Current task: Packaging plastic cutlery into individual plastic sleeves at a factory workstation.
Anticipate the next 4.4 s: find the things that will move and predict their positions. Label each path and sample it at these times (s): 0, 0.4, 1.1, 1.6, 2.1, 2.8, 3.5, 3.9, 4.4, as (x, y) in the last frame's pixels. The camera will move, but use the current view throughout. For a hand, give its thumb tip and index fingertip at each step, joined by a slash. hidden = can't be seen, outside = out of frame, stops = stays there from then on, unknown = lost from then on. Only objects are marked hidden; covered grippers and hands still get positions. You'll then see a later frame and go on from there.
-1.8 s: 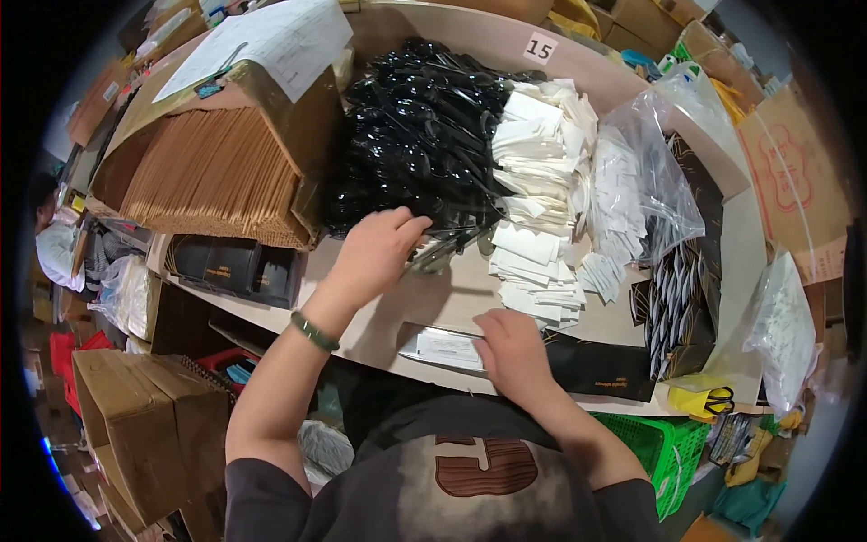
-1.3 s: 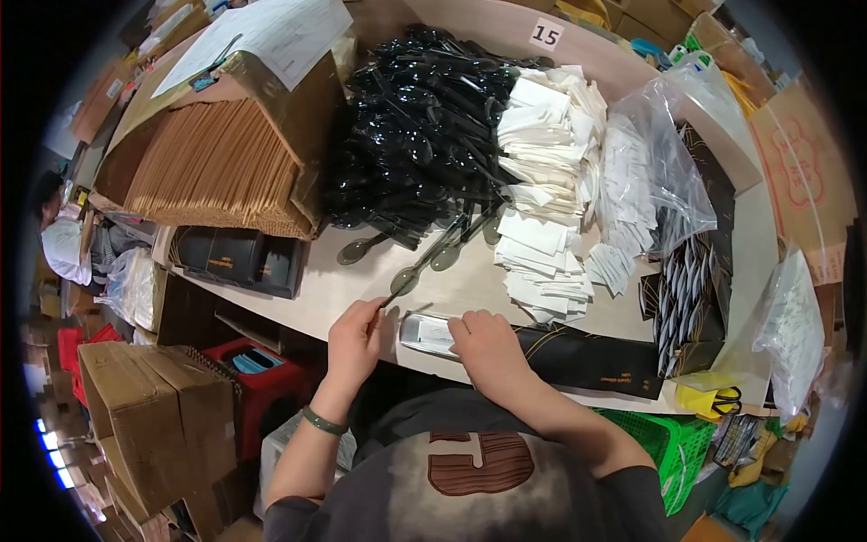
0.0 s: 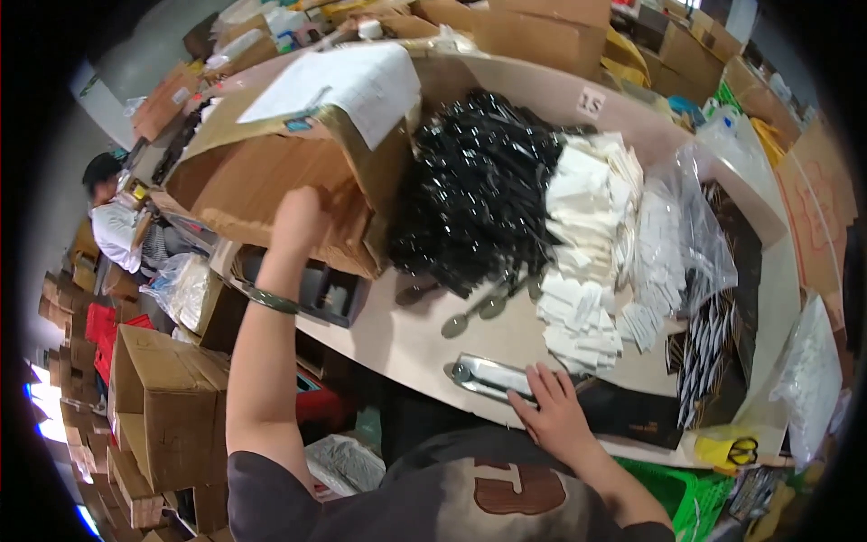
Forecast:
metal loading scoop: (496, 379) (496, 379) (496, 379) (516, 337) (544, 359) (532, 378) (488, 375) stops
black and gold sleeve: (616, 409) (616, 409) (607, 418) (724, 356) (729, 362) hidden hidden hidden hidden
dark plastic spoon: (477, 309) (477, 309) (477, 309) (477, 309) (477, 309) (477, 309) (474, 298) (484, 346) (469, 353)
folded white napkin: hidden hidden hidden hidden hidden hidden (563, 305) (495, 388) (474, 384)
small white toothpick packet: hidden hidden hidden hidden hidden (643, 324) (569, 298) hidden hidden
left hand: (324, 210)/(326, 207) (353, 318)/(358, 317) (526, 402)/(527, 373) (469, 384)/(459, 361) (493, 403)/(498, 369) (484, 381)/(490, 341) (454, 324)/(455, 311) (470, 371)/(466, 355) (457, 374)/(450, 366)
right hand: (525, 416)/(512, 396) (535, 425)/(517, 401) (526, 414)/(529, 389) (655, 375)/(678, 362) (565, 406)/(583, 413) (647, 333)/(647, 323) (576, 306)/(580, 309) (513, 388)/(507, 377) (487, 386)/(482, 362)

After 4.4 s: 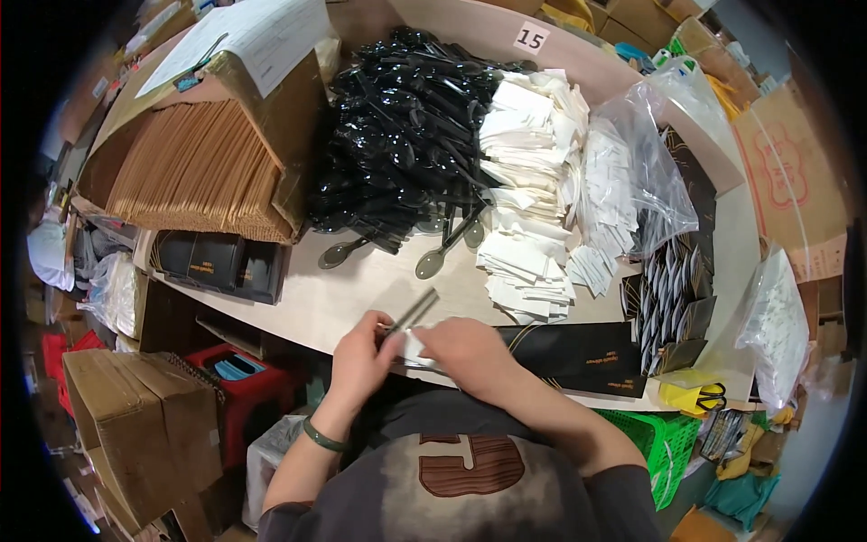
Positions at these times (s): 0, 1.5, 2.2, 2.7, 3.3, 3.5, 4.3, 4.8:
metal loading scoop: (415, 355) (415, 355) (415, 355) (492, 344) (519, 348) (479, 339) (461, 340) (461, 340)
black and gold sleeve: (564, 351) (564, 351) (572, 362) (639, 359) hidden hidden hidden hidden
black and gold sleeve: hidden hidden hidden hidden (604, 364) (589, 363) (578, 363) (578, 363)
dark plastic spoon: (406, 314) (442, 339) (448, 327) hidden hidden hidden hidden hidden
pair of wooden chopsticks: hidden (190, 152) (440, 309) hidden hidden hidden hidden hidden
folded white napkin: (417, 347) (457, 330) hidden hidden hidden hidden hidden hidden
bunch of white napkins: hidden hidden hidden hidden hidden hidden (505, 172) (521, 152)
stack of filled black sleeves: (675, 298) (675, 298) (675, 298) (675, 298) (675, 298) (675, 298) (667, 300) (684, 230)
left hand: (397, 338)/(388, 330) (186, 196)/(197, 197) (430, 313)/(408, 290) (419, 327)/(425, 322) (458, 391)/(463, 361) (423, 368)/(425, 330) (407, 321)/(412, 283) (500, 159)/(520, 109)
right hand: (432, 349)/(422, 324) (489, 380)/(479, 352) (478, 371)/(482, 338) (489, 359)/(482, 347) (519, 362)/(541, 345) (513, 346)/(527, 353) (660, 354)/(687, 285) (691, 249)/(714, 209)

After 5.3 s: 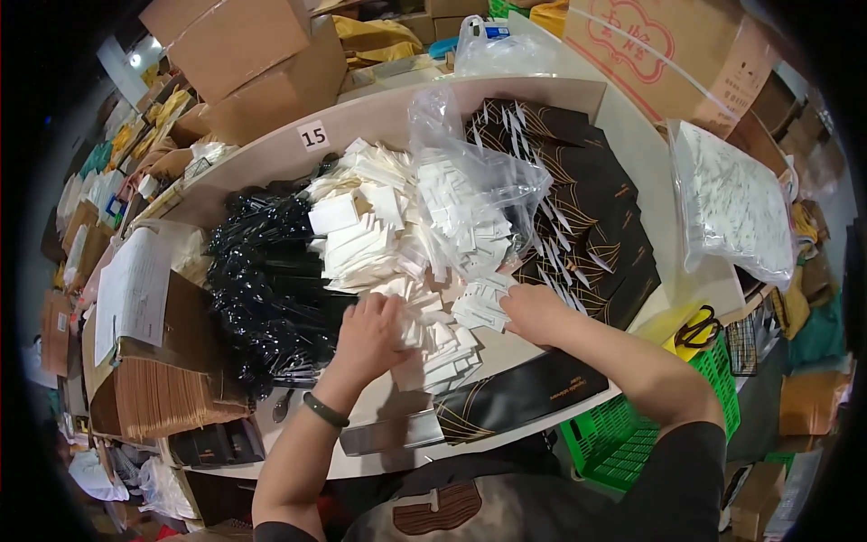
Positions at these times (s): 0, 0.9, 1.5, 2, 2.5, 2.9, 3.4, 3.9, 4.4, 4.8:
dark plastic spoon: hidden hidden hidden hidden hidden (313, 400) (344, 420) (381, 441) (381, 441) hidden
pair of wooden chopsticks: hidden hidden hidden hidden hidden hidden hidden hidden (230, 417) (393, 427)
folded white napkin: hidden hidden hidden (393, 362) (390, 398) (384, 439) (398, 426) (394, 429) stops
small white toothpick packet: (496, 301) (487, 298) (495, 326) (455, 357) (412, 390) (407, 427) (408, 426) (410, 425) (413, 424) hidden
bunch of white napkins: (360, 257) (381, 258) (383, 337) stops
left hand: (409, 344)/(399, 307) (415, 260)/(426, 247) (349, 382)/(368, 348) (348, 397)/(335, 387) (350, 377)/(340, 366) (323, 416)/(320, 406) (386, 451)/(395, 435) (186, 389)/(181, 388) (250, 450)/(253, 449) (383, 431)/(365, 425)
right hand: (509, 329)/(511, 312) (497, 314)/(497, 315) (505, 337)/(504, 329) (432, 355)/(428, 349) (421, 384)/(423, 379) (421, 429)/(416, 419) (447, 442)/(424, 427) (434, 446)/(405, 432) (447, 445)/(418, 436) (435, 449)/(407, 431)

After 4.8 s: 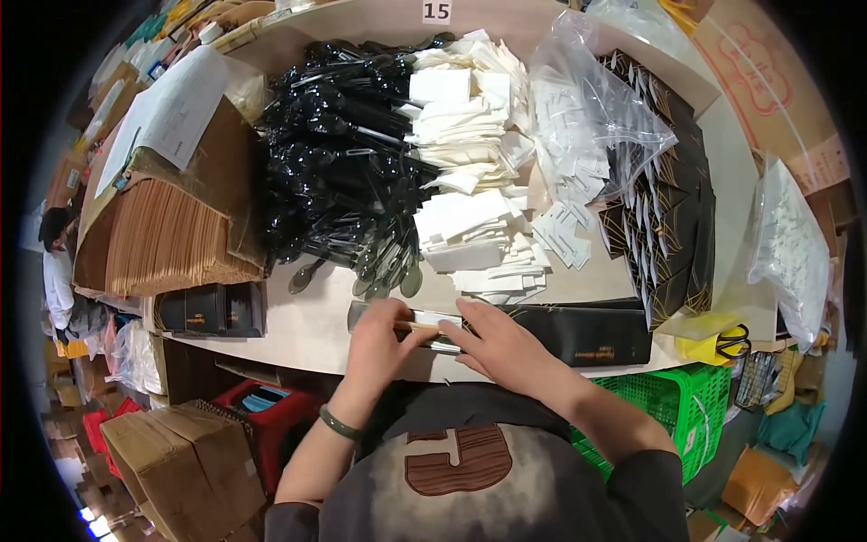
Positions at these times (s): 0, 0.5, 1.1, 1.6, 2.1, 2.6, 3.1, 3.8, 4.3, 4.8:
metal loading scoop: (417, 331) (423, 341) (424, 288) (428, 265) (567, 393) (439, 349) (423, 335) stops
black and gold sleeve: (569, 333) (591, 328) (694, 234) (667, 235) hidden hidden hidden hidden hidden hidden
black and gold sleeve: hidden hidden (555, 330) (555, 330) (591, 328) (587, 331) (540, 331) stops
small white toothpick packet: hidden hidden hidden hidden hidden hidden (570, 214) (528, 197) (507, 218) (454, 219)
left hand: (413, 329)/(395, 317) (409, 348)/(412, 311) (387, 338)/(368, 324) (410, 332)/(395, 319) (489, 407)/(497, 374) (378, 382)/(380, 352) (424, 273)/(402, 229) (402, 280)/(391, 249) (434, 224)/(433, 204) (364, 270)/(357, 251)
right hand: (466, 363)/(446, 334) (453, 362)/(443, 343) (684, 230)/(697, 227) (695, 207)/(697, 208) (513, 365)/(510, 330) (500, 333)/(513, 335) (581, 226)/(586, 226) (541, 188)/(534, 187) (519, 239)/(519, 240) (480, 227)/(479, 223)

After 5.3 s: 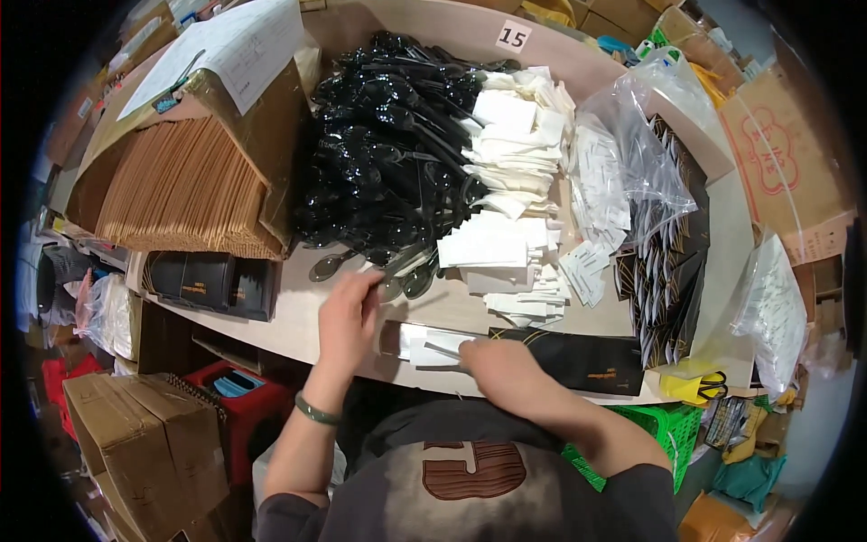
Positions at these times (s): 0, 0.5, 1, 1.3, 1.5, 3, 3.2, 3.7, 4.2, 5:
metal loading scoop: (431, 347) (431, 347) (431, 347) (431, 347) (431, 347) (443, 313) (422, 321) (483, 336) (437, 327) (418, 354)
black and gold sleeve: (569, 360) (569, 360) (569, 360) (569, 360) (569, 360) (677, 263) hidden hidden hidden hidden
black and gold sleeve: hidden hidden hidden hidden hidden (551, 358) (551, 358) (551, 358) (581, 357) (565, 363)
dark plastic spoon: (396, 266) (441, 352) (438, 351) (438, 351) (438, 351) hidden hidden hidden hidden hidden
pair of wooden chopsticks: hidden hidden hidden (172, 184) (416, 341) hidden hidden hidden hidden hidden
folded white napkin: (436, 347) (439, 336) (460, 336) (460, 336) (460, 336) hidden hidden hidden hidden hidden
left hand: (374, 293)/(377, 277) (415, 359)/(431, 344) (236, 216)/(235, 216) (191, 247)/(198, 241) (341, 335)/(343, 331) (421, 356)/(408, 331) (405, 364)/(392, 336) (476, 400)/(479, 366) (414, 375)/(408, 337) (393, 343)/(391, 312)
right hand: (469, 364)/(471, 360) (471, 367)/(466, 345) (489, 379)/(474, 356) (495, 373)/(476, 355) (496, 373)/(478, 355) (661, 309)/(669, 247) (670, 334)/(673, 271) (548, 370)/(556, 336) (494, 361)/(516, 361) (574, 292)/(577, 281)

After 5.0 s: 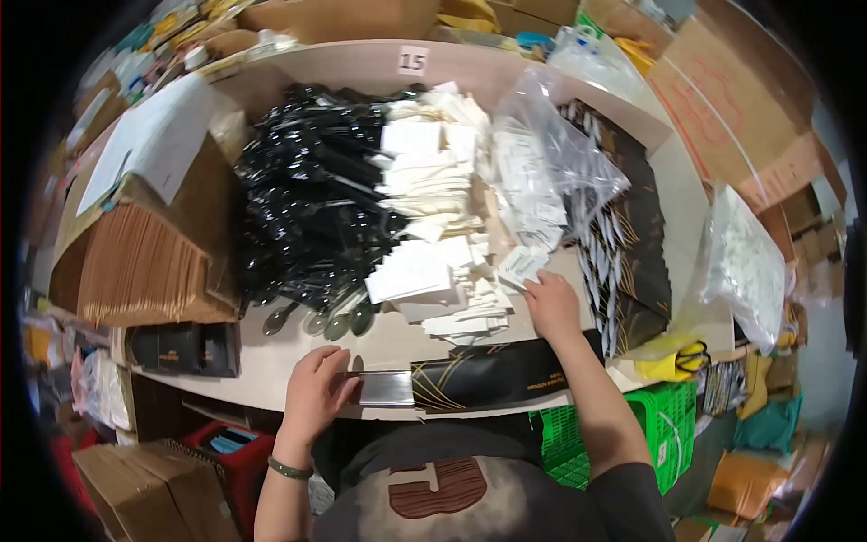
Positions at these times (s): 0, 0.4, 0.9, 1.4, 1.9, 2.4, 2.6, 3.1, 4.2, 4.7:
metal loading scoop: (383, 388) (387, 381) (387, 381) (387, 381) (387, 381) (387, 381) (387, 381) (387, 381) (413, 355) (399, 380)
black and gold sleeve: hidden hidden hidden hidden hidden hidden hidden hidden (546, 363) (510, 361)
dark plastic spoon: hidden hidden hidden (322, 345) (372, 387) (372, 387) (372, 387) hidden hidden hidden
pair of wooden chopsticks: hidden hidden hidden hidden hidden (128, 249) (217, 316) (381, 357) hidden hidden
folded white napkin: hidden (406, 280) (372, 384) (367, 382) (387, 378) (387, 378) (387, 378) hidden hidden hidden
small white toothpick packet: (519, 275) (461, 317) (370, 378) (377, 377) (385, 376) (392, 375) (392, 375) hidden hidden hidden
left hand: (349, 383)/(341, 355) (319, 330)/(315, 310) (288, 281)/(283, 277) (309, 370)/(305, 363) (301, 358)/(303, 352) (141, 285)/(138, 274) (219, 364)/(223, 362) (371, 367)/(349, 348) (385, 410)/(373, 373) (383, 401)/(376, 357)
right hand: (523, 299)/(524, 287) (433, 287)/(432, 283) (389, 385)/(395, 375) (382, 392)/(379, 376) (428, 406)/(402, 389) (430, 409)/(411, 390) (438, 407)/(413, 390) (425, 400)/(422, 376) (457, 376)/(481, 375) (450, 307)/(472, 303)

